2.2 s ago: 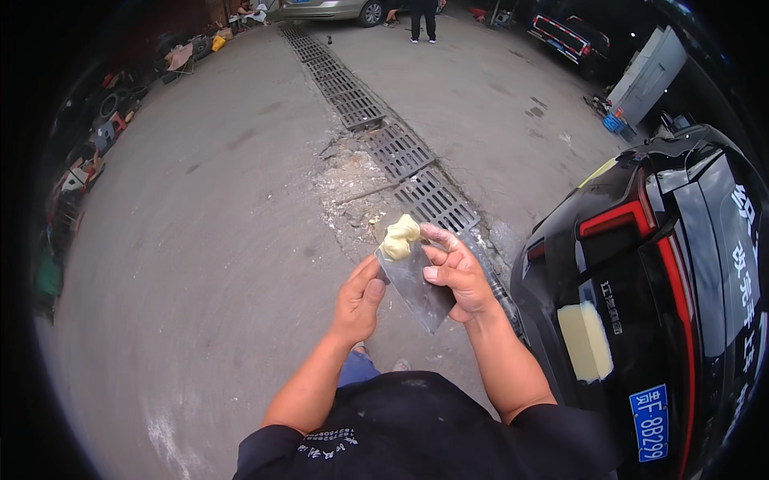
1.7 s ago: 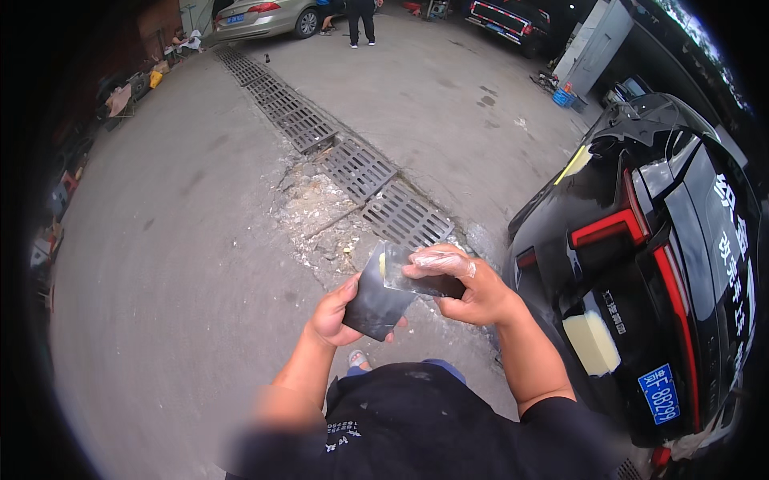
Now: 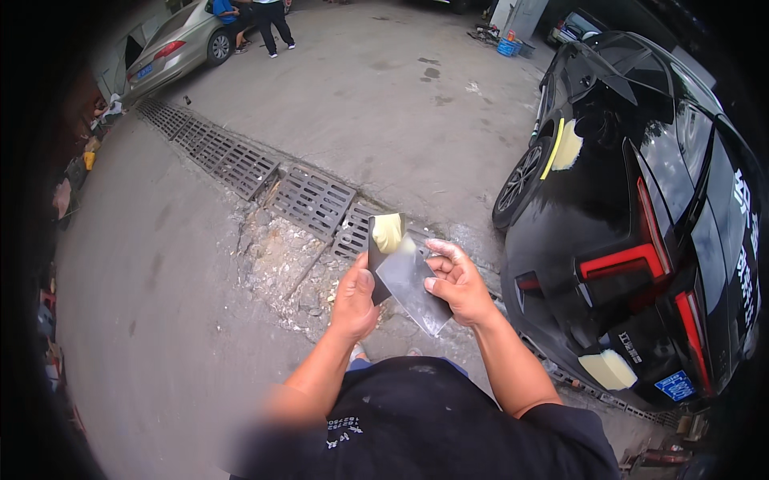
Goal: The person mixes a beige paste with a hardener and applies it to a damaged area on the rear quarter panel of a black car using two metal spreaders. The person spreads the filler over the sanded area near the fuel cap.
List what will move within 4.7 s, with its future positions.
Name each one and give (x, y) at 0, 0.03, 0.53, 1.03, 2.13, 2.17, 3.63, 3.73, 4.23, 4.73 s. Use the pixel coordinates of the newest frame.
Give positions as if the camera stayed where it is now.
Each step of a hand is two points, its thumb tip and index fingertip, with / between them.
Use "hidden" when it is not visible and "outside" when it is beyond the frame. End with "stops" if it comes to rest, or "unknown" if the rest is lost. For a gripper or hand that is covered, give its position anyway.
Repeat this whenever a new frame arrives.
dark metal spreader: (381, 257) (385, 254) (365, 283) (376, 239) (367, 230) (368, 229) (380, 150) (375, 138) (373, 93) (407, 48)
silver metal spreader: (415, 284) (415, 280) (399, 257) (421, 221) (403, 281) (399, 279) (424, 173) (394, 169) (416, 112) (422, 55)
left hand: (368, 269)/(384, 246) (372, 268)/(388, 246) (344, 253)/(384, 250) (353, 236)/(381, 222) (337, 235)/(374, 216) (338, 237)/(375, 217) (369, 148)/(378, 138) (364, 139)/(373, 130) (365, 90)/(376, 87) (403, 48)/(411, 48)
right hand: (428, 284)/(428, 245) (428, 279)/(429, 239) (436, 282)/(412, 238) (431, 253)/(423, 210) (421, 280)/(426, 242) (414, 279)/(419, 241) (434, 170)/(435, 147) (408, 161)/(407, 143) (421, 108)/(423, 100) (430, 54)/(425, 50)

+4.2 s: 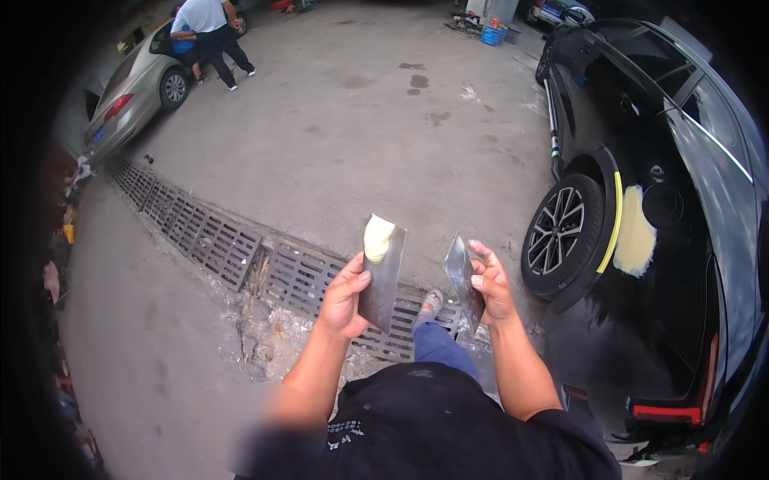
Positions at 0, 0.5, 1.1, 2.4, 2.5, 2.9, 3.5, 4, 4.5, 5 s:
dark metal spreader: (382, 272) (416, 112) (410, 50) (505, 57) (514, 61) (494, 52) (500, 58) (507, 72) (539, 91) (592, 107)
silver metal spreader: (463, 281) (442, 119) (434, 62) (509, 74) (510, 73) (525, 42) (513, 53) (535, 62) (567, 94) (572, 121)
left hand: (365, 274)/(382, 249) (408, 114)/(425, 113) (407, 47)/(413, 47) (495, 49)/(508, 61) (500, 54)/(510, 66) (488, 40)/(504, 56) (495, 49)/(510, 61) (504, 62)/(517, 76) (541, 80)/(552, 99) (580, 91)/(594, 117)
right hand: (472, 279)/(468, 244) (456, 115)/(443, 101) (445, 58)/(438, 50) (517, 76)/(526, 73) (521, 73)/(532, 71) (525, 51)/(531, 35) (502, 61)/(511, 49) (530, 60)/(550, 66) (564, 105)/(572, 89) (576, 124)/(596, 135)

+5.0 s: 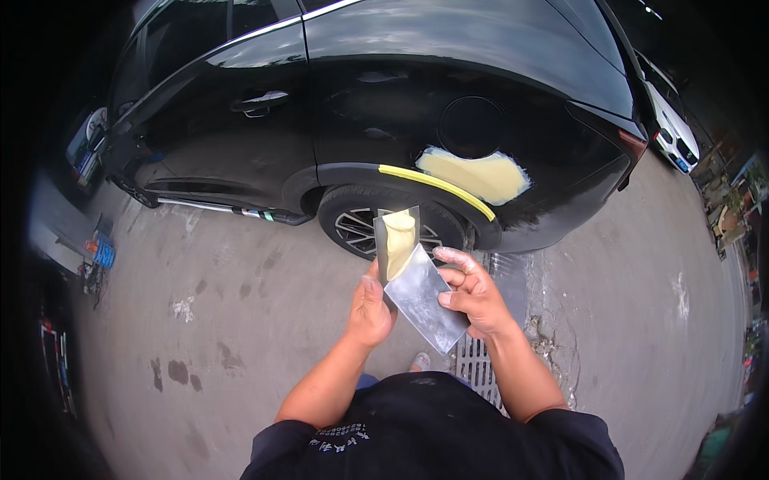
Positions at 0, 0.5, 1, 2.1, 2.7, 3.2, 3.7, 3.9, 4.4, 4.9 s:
dark metal spreader: (396, 250) (339, 263) (353, 216) (341, 221) stops
silver metal spreader: (425, 299) (361, 240) (390, 213) (448, 184) (445, 168) (440, 169) (441, 168) (433, 173) (433, 174) (449, 173)
left hand: (371, 275)/(402, 243) (316, 235)/(362, 243) (327, 203)/(369, 209) (332, 202)/(353, 220) stops
right hand: (445, 299)/(441, 251) (396, 266)/(370, 219) (388, 244)/(390, 210) (431, 196)/(442, 181) (429, 180)/(434, 163) (421, 181)/(426, 164) (421, 182)/(425, 162) (415, 182)/(421, 167) (415, 185)/(422, 168) (429, 185)/(438, 167)

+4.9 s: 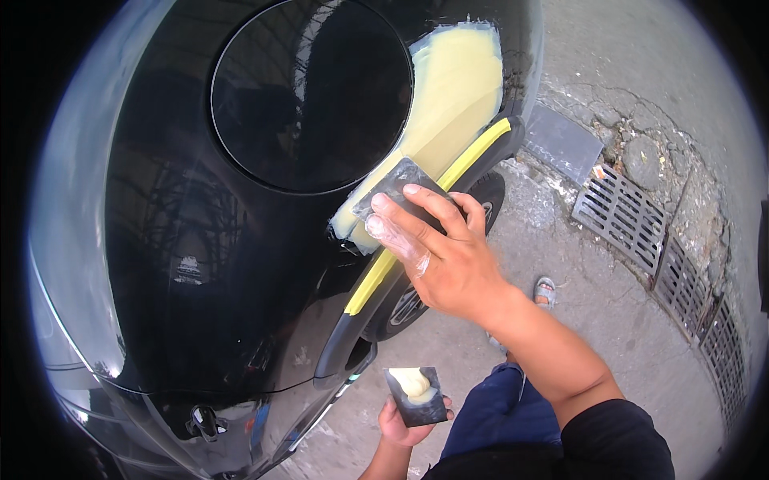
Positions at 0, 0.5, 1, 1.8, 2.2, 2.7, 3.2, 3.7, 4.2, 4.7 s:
dark metal spreader: (417, 396) (416, 396) (421, 394) (432, 388) (438, 382) (444, 374) (448, 367) (447, 370) (446, 373) (444, 376)
silver metal spreader: (404, 200) (425, 165) (442, 150) (451, 121) (473, 137) (453, 87) (468, 77) (460, 81) (454, 62) (448, 102)
left hand: (386, 397)/(421, 373) (384, 398)/(421, 374) (389, 396)/(426, 370) (400, 390)/(434, 365) (406, 384)/(440, 358) (410, 377)/(445, 352) (415, 370)/(451, 343) (415, 372)/(450, 346) unknown
right hand: (414, 253)/(382, 228) (439, 212)/(408, 189) (455, 197)/(424, 174) (465, 162)/(428, 150) (483, 174)/(449, 161) (477, 123)/(438, 122) (487, 128)/(458, 98) (482, 133)/(446, 98) (476, 120)/(440, 88) (464, 154)/(432, 119)

